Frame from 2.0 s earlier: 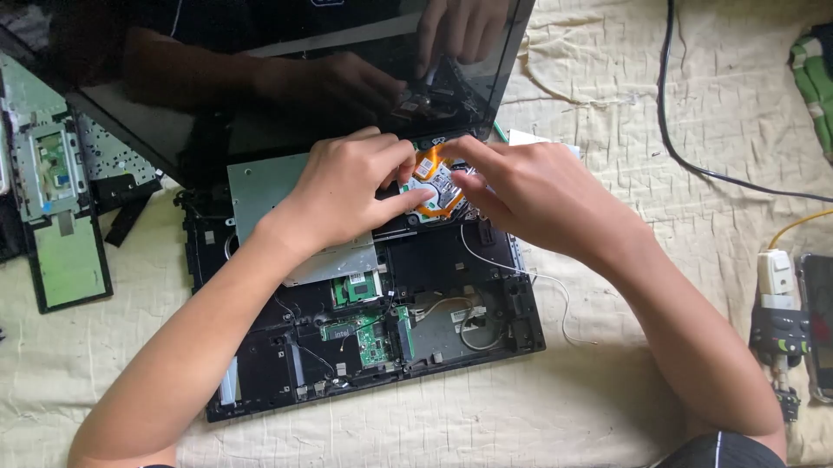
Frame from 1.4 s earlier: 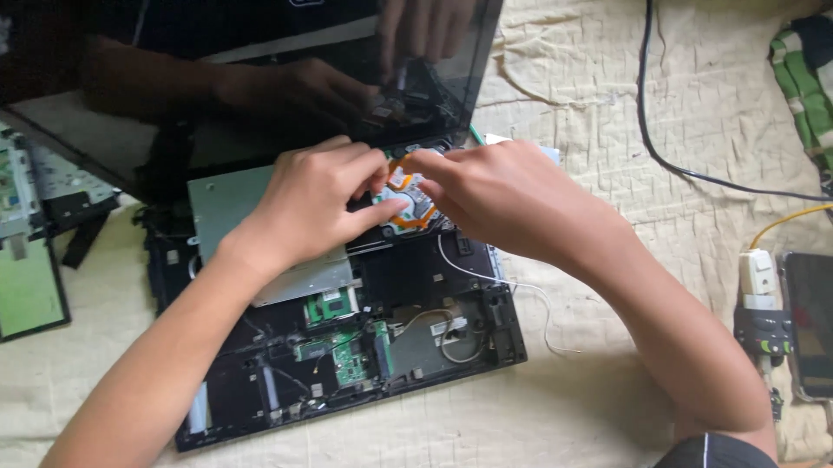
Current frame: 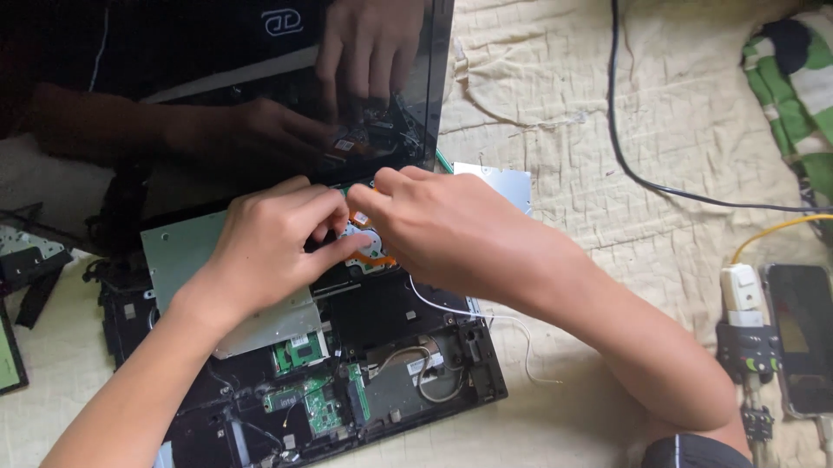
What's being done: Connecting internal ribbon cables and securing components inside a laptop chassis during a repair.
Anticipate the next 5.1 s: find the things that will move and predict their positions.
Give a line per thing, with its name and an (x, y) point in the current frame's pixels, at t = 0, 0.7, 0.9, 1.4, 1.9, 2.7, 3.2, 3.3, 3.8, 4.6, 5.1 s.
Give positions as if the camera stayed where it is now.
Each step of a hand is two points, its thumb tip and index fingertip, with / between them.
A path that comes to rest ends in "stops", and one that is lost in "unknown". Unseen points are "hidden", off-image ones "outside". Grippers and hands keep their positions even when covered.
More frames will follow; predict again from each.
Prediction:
small white-handled screwdriver: hidden hidden hidden hidden hidden (442, 172) (424, 190) (425, 186) hidden hidden hidden
left hand: (367, 236)/(325, 236) (336, 262)/(326, 237) (354, 281)/(356, 247) (360, 279)/(361, 251) (365, 292)/(361, 246) stops
right hand: (391, 232)/(388, 224) (351, 212)/(386, 204) (381, 228)/(356, 203) (386, 228)/(347, 208) (391, 224)/(336, 189) (408, 178)/(390, 149) (408, 198)/(379, 161) (403, 192)/(378, 162) (411, 186)/(379, 156) stops

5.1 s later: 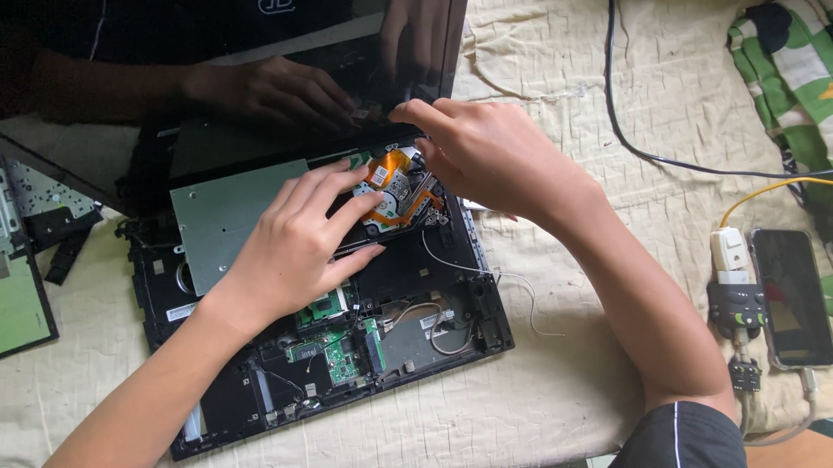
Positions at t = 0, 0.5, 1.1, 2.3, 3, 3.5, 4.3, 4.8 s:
right hand: (430, 143)/(401, 115) (418, 146)/(404, 119) (419, 147)/(406, 122) (424, 148)/(403, 119) (424, 148)/(407, 122) (421, 148)/(403, 125) (418, 148)/(399, 112) (411, 143)/(395, 107)

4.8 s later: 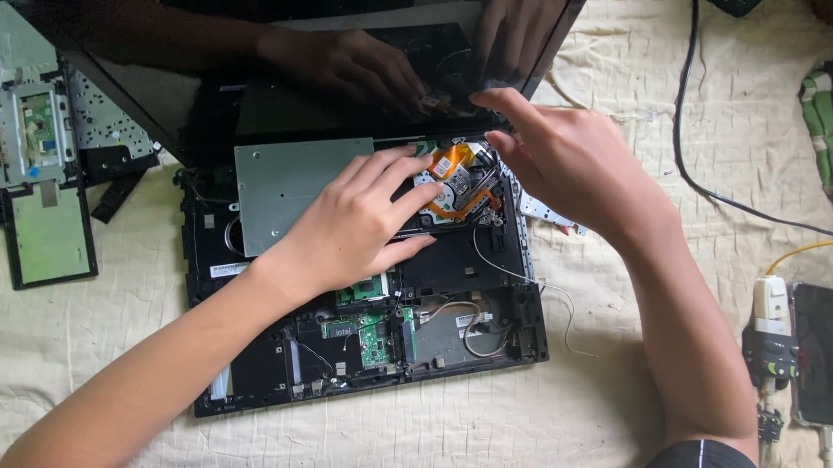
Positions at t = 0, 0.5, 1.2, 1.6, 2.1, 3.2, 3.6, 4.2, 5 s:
right hand: (492, 139)/(481, 99) (496, 125)/(483, 113) (504, 136)/(478, 102) (497, 129)/(504, 135) (496, 140)/(480, 116) (504, 133)/(476, 113) (499, 132)/(486, 121) (469, 120)/(478, 130) (466, 123)/(472, 90)

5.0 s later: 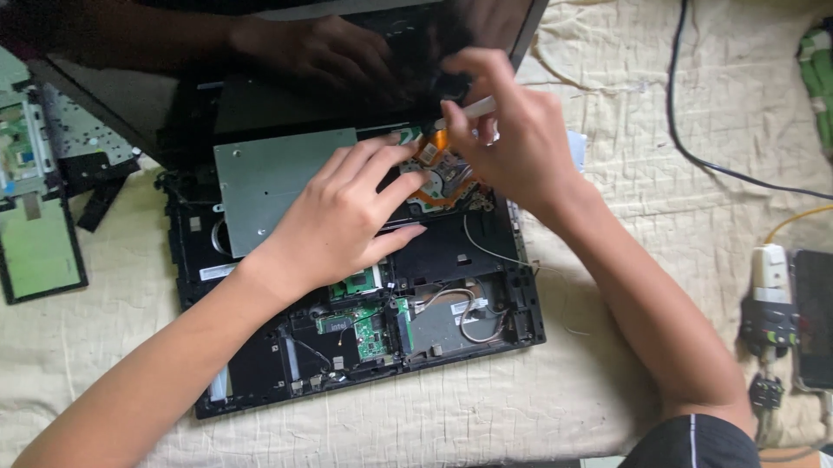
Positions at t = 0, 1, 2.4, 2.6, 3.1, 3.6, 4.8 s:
right hand: (447, 105)/(450, 70) (419, 99)/(392, 95) (419, 98)/(401, 90) (427, 106)/(408, 88) (432, 114)/(400, 91) (436, 101)/(405, 95) (421, 109)/(395, 100)

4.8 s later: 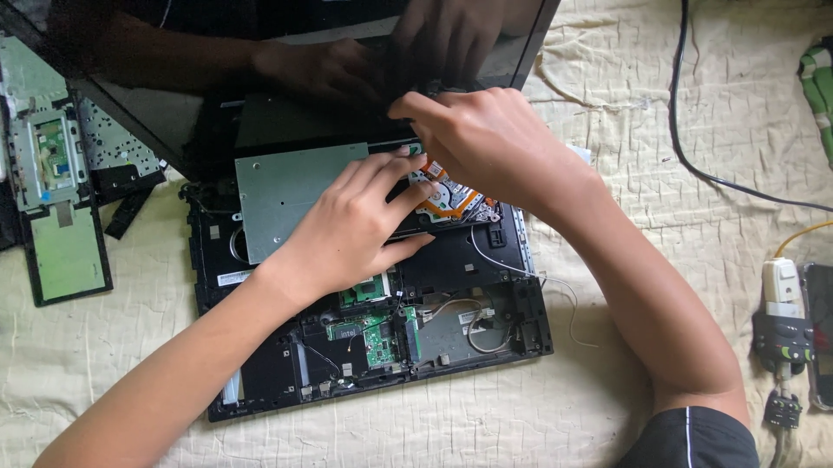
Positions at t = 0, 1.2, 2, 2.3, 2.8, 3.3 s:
right hand: (432, 125)/(408, 117) (419, 130)/(432, 131) (444, 135)/(440, 132) (441, 141)/(410, 108) (436, 141)/(408, 109) (445, 144)/(406, 112)

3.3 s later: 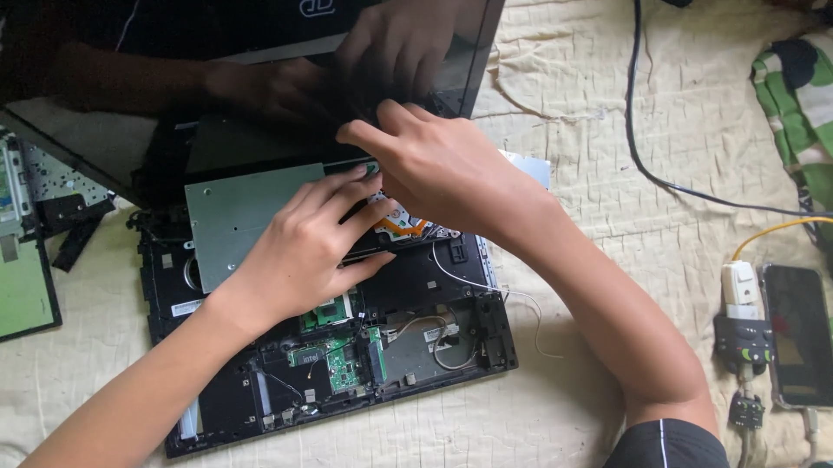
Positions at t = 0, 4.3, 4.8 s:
right hand: (398, 163)/(353, 134) (341, 134)/(346, 132) (342, 133)/(353, 137)

